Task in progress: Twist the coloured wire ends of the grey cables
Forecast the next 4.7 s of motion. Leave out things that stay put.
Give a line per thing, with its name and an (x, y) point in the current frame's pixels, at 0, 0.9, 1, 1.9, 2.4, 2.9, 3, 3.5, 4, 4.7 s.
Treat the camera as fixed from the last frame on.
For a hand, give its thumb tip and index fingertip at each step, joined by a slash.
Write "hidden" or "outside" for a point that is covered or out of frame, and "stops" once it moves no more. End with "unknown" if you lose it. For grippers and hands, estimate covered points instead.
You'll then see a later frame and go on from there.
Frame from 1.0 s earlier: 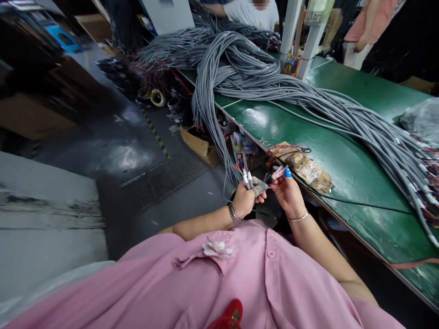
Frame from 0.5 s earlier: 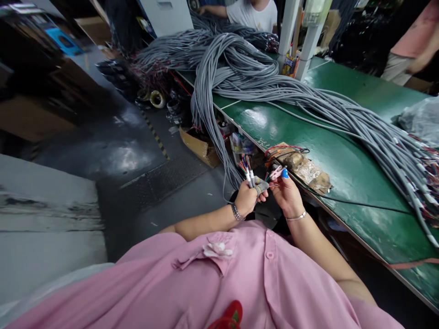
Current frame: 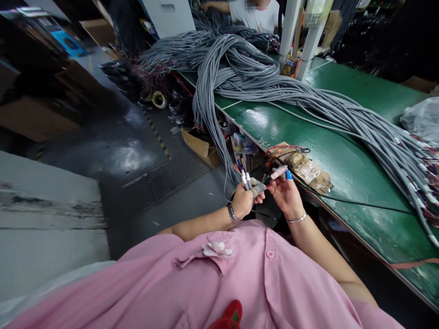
bunch of grey cables with coloured wire ends: (247, 182) (255, 188) (252, 187) (255, 178) (251, 187) (252, 189) (248, 186) (269, 198) (284, 211) (244, 179)
left hand: (265, 185)/(261, 190) (270, 195)/(264, 200) (269, 191)/(264, 199) (273, 182)/(267, 190) (268, 190)/(264, 198) (269, 194)/(265, 200) (266, 189)/(261, 195) (271, 202)/(269, 201) (276, 206)/(279, 202) (261, 183)/(260, 187)
right hand: (288, 172)/(279, 174) (268, 190)/(269, 190) (271, 187)/(272, 188) (292, 169)/(277, 174) (272, 194)/(270, 191) (268, 189)/(269, 190) (268, 187)/(269, 190) (285, 184)/(276, 188) (295, 188)/(283, 191) (289, 177)/(277, 182)

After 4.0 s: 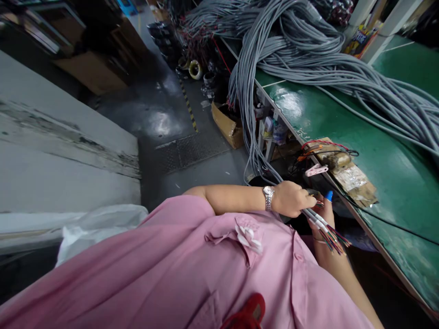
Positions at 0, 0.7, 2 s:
bunch of grey cables with coloured wire ends: (310, 215) (275, 170) (281, 174)
left hand: (304, 208)/(306, 204) (297, 179)/(292, 183) (302, 183)/(293, 188)
right hand: (329, 193)/(312, 193) (326, 180)/(308, 182) (320, 183)/(309, 186)

